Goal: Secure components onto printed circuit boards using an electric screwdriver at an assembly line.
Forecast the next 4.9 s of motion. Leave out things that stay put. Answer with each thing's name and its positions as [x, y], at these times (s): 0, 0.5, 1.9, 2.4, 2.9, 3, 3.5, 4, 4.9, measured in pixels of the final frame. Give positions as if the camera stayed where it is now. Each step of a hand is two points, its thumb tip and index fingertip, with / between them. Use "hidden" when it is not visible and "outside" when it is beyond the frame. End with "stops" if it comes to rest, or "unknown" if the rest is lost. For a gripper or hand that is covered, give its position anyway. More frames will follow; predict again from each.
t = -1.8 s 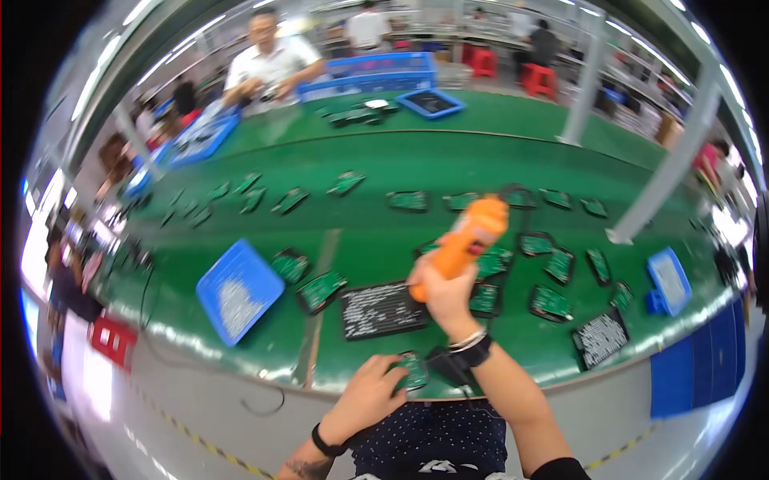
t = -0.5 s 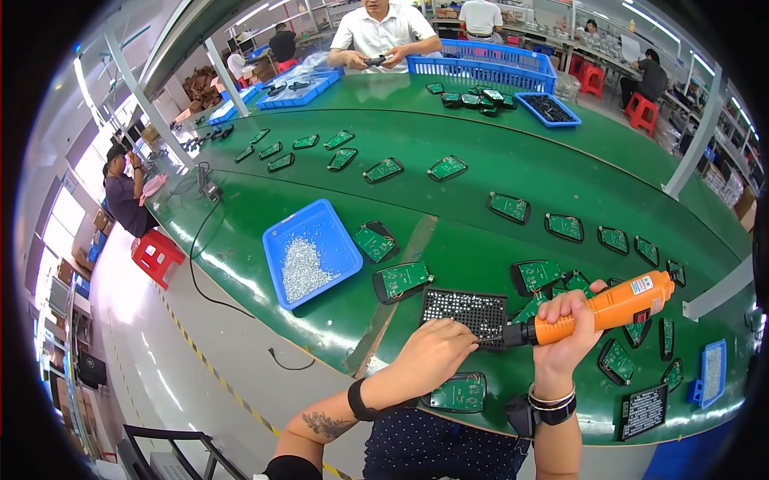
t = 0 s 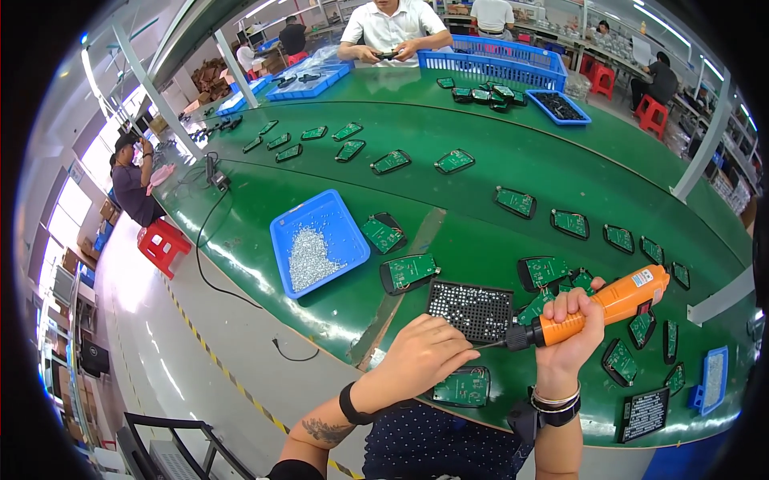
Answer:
orange electric screwdriver: [595, 312] [593, 313] [624, 387] [623, 389] [620, 399] [617, 400] [583, 434] [564, 430] [547, 433]
left hand: [472, 358]/[469, 348] [472, 374]/[473, 366] [457, 398]/[462, 378] [455, 407]/[460, 386] [446, 406]/[454, 387] [448, 407]/[457, 387] stops
right hand: [585, 293]/[595, 278] [588, 297]/[592, 284] [639, 376]/[643, 355] [640, 378]/[643, 358] [641, 387]/[648, 365] [639, 387]/[646, 365] [551, 436]/[598, 407] [522, 424]/[567, 400] [504, 421]/[548, 406]

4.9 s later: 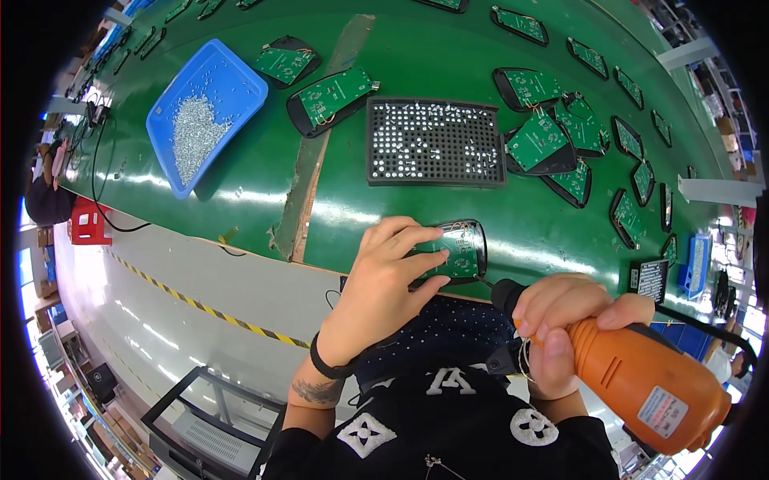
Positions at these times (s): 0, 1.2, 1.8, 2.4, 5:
orange electric screwdriver: [613, 358] [622, 117] [601, 230] [590, 227] hidden
green circuit board in black housing: [446, 253] [461, 243] [457, 242] [453, 241] outside
green circuit board in black housing: [445, 2] [445, 2] [445, 2] [445, 2] [383, 7]
left hand: [438, 282]/[443, 257] [428, 258]/[422, 232] [431, 258]/[423, 232] [430, 257]/[425, 232] [369, 18]/outside
right hand: [542, 332]/[610, 311] [551, 101]/[584, 49] [554, 238]/[614, 152] [488, 257]/[552, 177] unknown

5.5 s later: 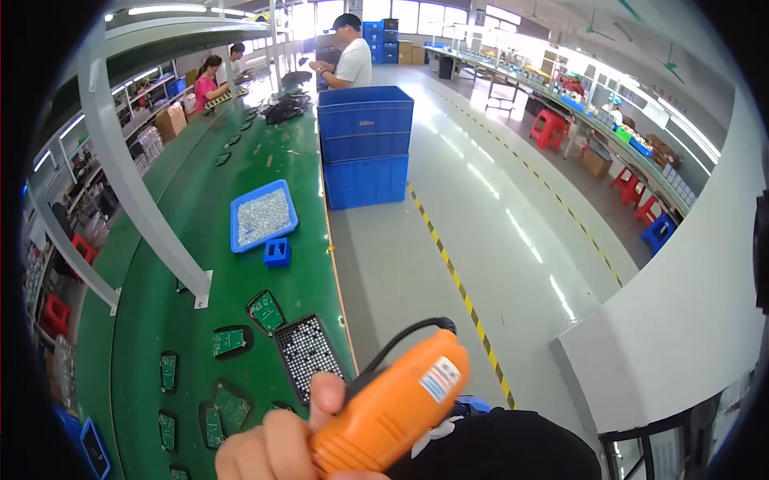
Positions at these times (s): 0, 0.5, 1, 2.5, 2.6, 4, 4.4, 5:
orange electric screwdriver: [373, 420] [324, 430] outside outside outside outside stops
left hand: outside/[273, 444] outside outside outside stops
right hand: [297, 469]/[272, 380] [320, 475]/[282, 399] unknown

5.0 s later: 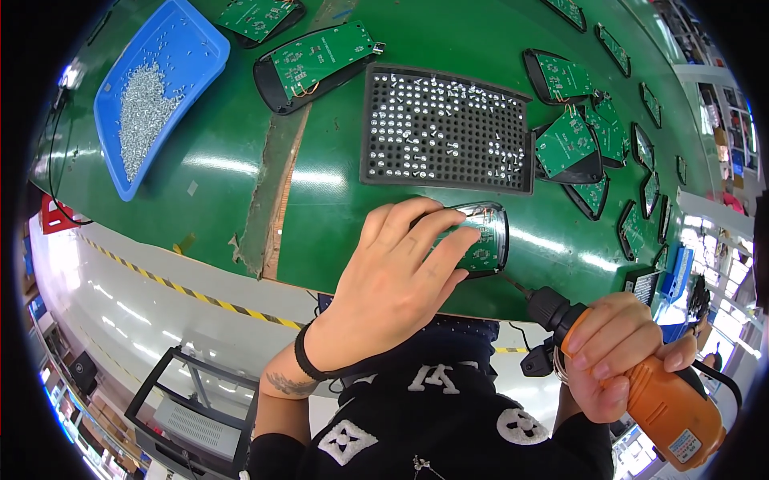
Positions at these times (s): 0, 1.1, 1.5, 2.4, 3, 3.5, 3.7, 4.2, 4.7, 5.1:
orange electric screwdriver: [628, 374] [672, 346] [675, 218] [670, 286] [592, 328] [586, 322] [585, 299] [612, 360] [627, 367] [635, 372]
right hand: [606, 387]/[680, 354] [652, 389]/[719, 340] [693, 234]/[725, 160] [678, 328]/[743, 270] [565, 411]/[670, 344] [561, 406]/[670, 335] [537, 378]/[638, 277] [618, 449]/[738, 357] unknown

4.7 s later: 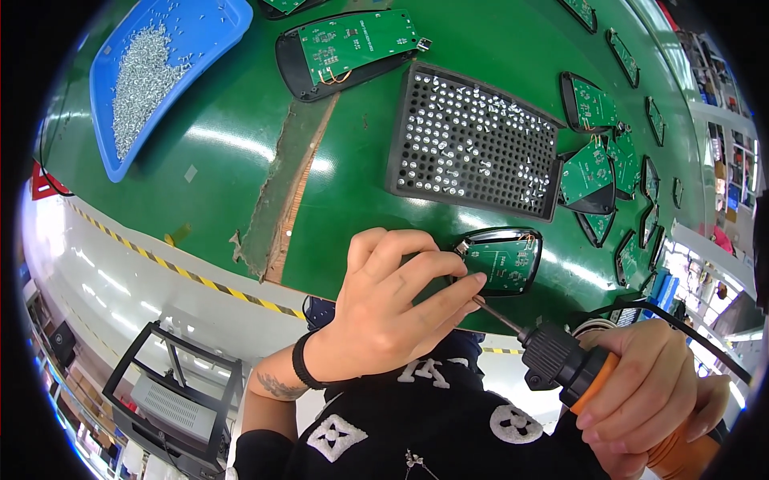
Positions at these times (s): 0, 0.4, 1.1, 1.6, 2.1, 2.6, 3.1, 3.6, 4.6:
orange electric screwdriver: [625, 402] [630, 406] [632, 399] [628, 396] [627, 395] [601, 373] [602, 349] [607, 356] [720, 398]
green circuit board in black housing: [497, 262] [497, 262] [497, 262] [497, 262] [497, 262] [499, 262] [500, 260] [499, 260] outside
left hand: [453, 305]/[473, 283] [463, 319]/[473, 289] [464, 335]/[479, 307] unknown

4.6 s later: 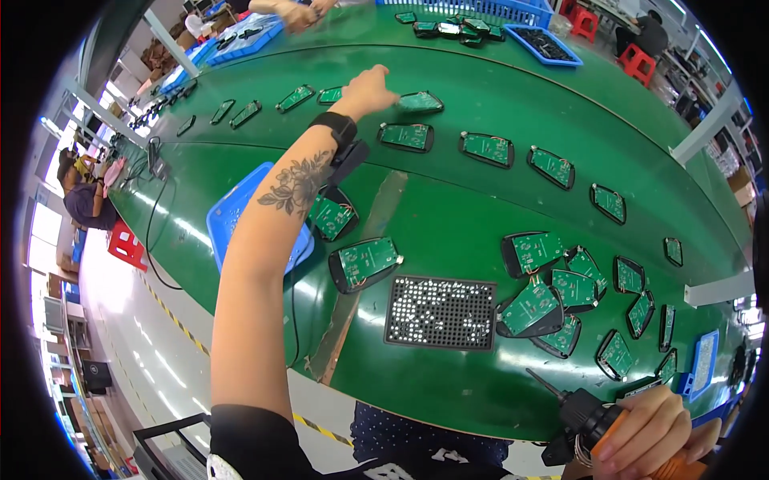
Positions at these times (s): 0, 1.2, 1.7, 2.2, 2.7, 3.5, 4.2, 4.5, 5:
orange electric screwdriver: [631, 442] [532, 335] [560, 400] [510, 454] [500, 447] [477, 430] [476, 363] [456, 363] [429, 416]
green circuit board in black housing: [406, 136] [421, 402] [446, 380] [447, 379] [448, 379] [449, 379] [435, 382] stops
left hand: [395, 99]/[381, 70] [411, 429]/[421, 402] [438, 405]/[437, 379] [432, 403]/[436, 381] [434, 402]/[435, 382] [437, 400]/[438, 378] [413, 400]/[407, 375] stops

